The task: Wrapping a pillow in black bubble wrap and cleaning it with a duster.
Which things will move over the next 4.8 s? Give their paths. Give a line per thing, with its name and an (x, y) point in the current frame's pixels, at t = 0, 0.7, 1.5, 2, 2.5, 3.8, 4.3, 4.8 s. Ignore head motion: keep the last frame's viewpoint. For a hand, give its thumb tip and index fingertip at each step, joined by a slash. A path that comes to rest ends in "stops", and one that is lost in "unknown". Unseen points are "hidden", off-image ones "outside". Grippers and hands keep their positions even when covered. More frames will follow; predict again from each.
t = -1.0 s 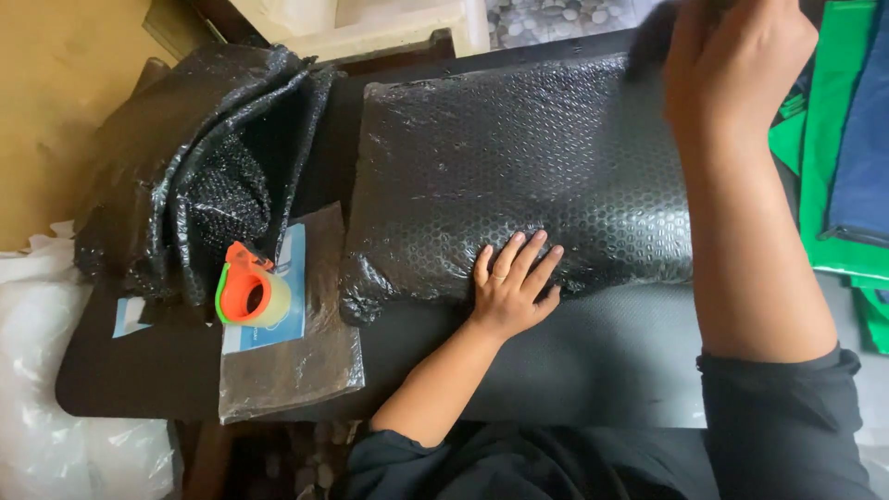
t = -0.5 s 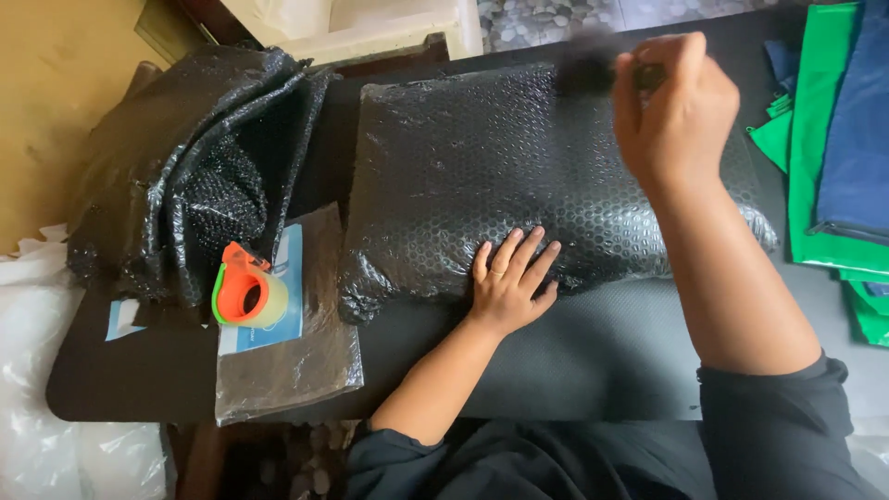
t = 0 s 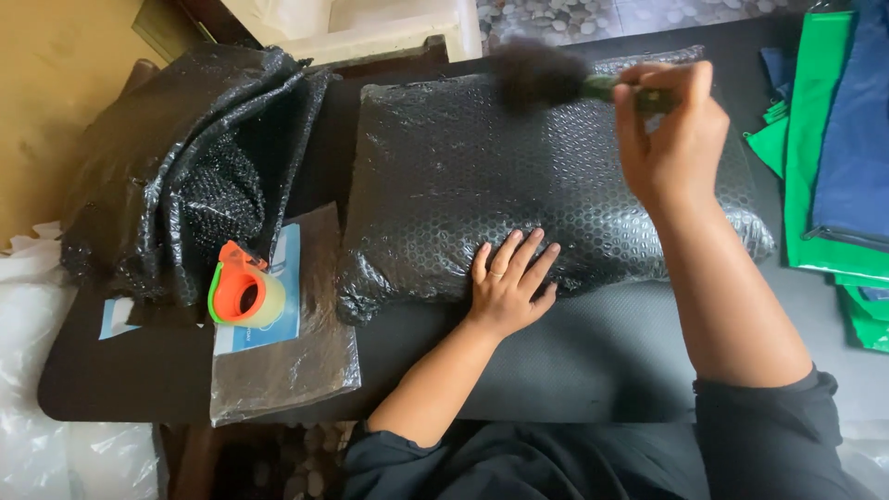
feather duster with green handle: (558, 79) (403, 208) (404, 145) (454, 129) (844, 83) hidden hidden (783, 270)
left hand: (555, 279)/(556, 247) (549, 282)/(554, 249) (553, 278)/(545, 258) (553, 277)/(560, 245) (560, 278)/(560, 245) (557, 281)/(561, 246) (561, 282)/(555, 249) (387, 270)/(368, 241)
right hand: (624, 87)/(654, 87) (500, 184)/(519, 160) (475, 192)/(493, 179) (528, 175)/(548, 166) outside unknown

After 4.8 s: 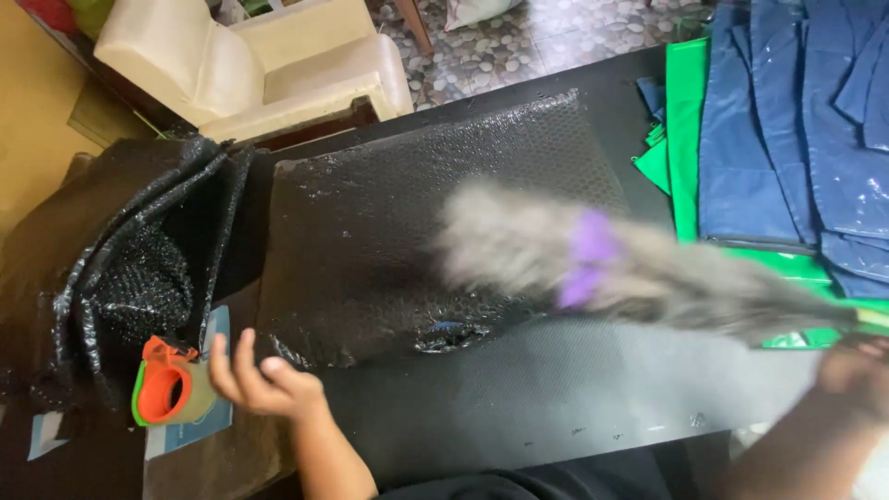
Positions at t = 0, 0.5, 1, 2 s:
feather duster with green handle: (681, 285) (529, 324) (612, 340) (589, 317)
left hand: (268, 365)/(254, 335) (257, 341)/(254, 322) stops
right hand: (883, 309)/(871, 293) (709, 259)/(698, 249) (837, 244)/(804, 234) (796, 228)/(761, 218)

